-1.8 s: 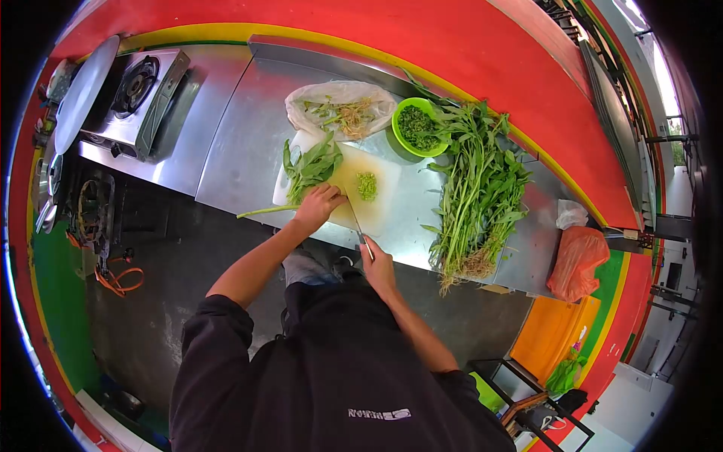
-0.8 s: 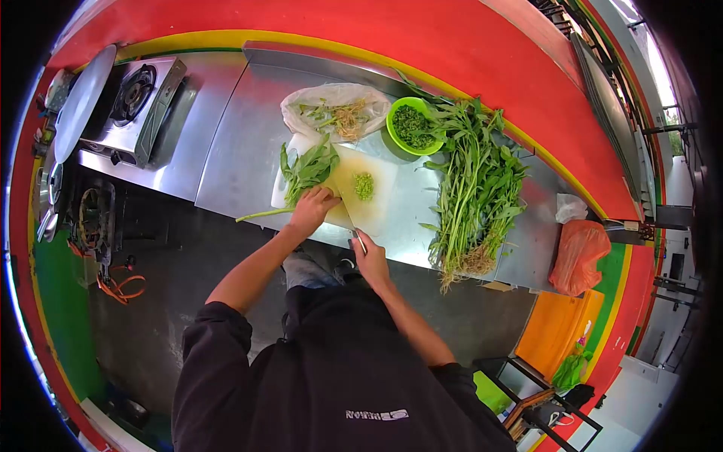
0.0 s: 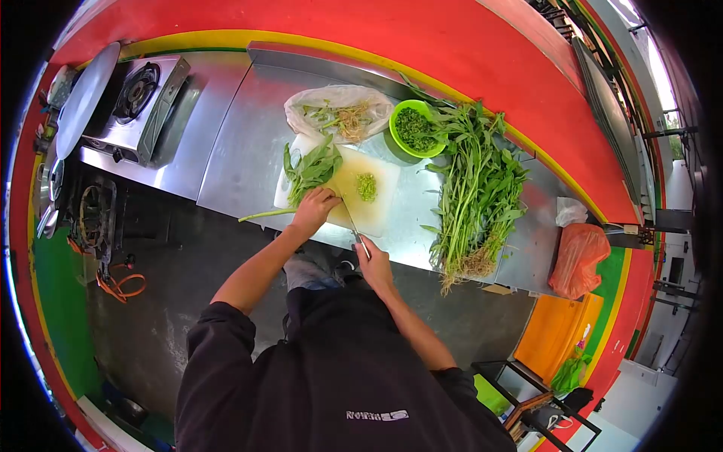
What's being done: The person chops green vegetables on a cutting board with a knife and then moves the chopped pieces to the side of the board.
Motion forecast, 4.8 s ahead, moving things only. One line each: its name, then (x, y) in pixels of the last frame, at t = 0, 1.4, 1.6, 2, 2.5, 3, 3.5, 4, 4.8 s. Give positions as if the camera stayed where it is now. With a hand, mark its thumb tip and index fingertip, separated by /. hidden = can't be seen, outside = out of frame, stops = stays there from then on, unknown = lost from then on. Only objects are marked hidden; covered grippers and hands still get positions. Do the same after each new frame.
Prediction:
long green vegetable stem: (279, 212) (284, 209) (285, 208) (288, 207) stops
right hand: (358, 242)/(361, 233) (360, 238)/(362, 229) (357, 232)/(359, 222) (362, 236)/(365, 227) (359, 232)/(362, 224) (360, 230)/(363, 221) (358, 229)/(361, 218) (358, 229)/(361, 220) (360, 232)/(363, 224)

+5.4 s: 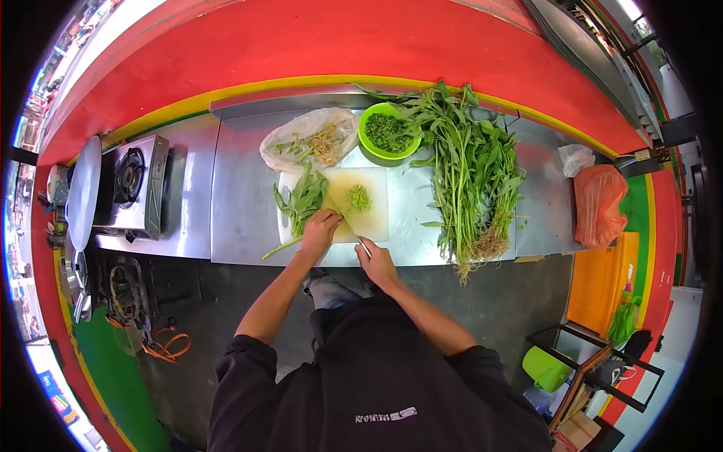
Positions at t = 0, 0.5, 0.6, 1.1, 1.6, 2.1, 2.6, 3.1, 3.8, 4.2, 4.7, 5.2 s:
right hand: (358, 244)/(360, 234) (359, 246)/(361, 237) (359, 247)/(361, 238) (361, 249)/(362, 238) (362, 249)/(364, 239) (362, 249)/(364, 241) (362, 250)/(365, 239) (361, 250)/(363, 242) (372, 255)/(370, 254) (371, 253)/(368, 254) (367, 259)/(366, 252) (371, 268)/(372, 260)

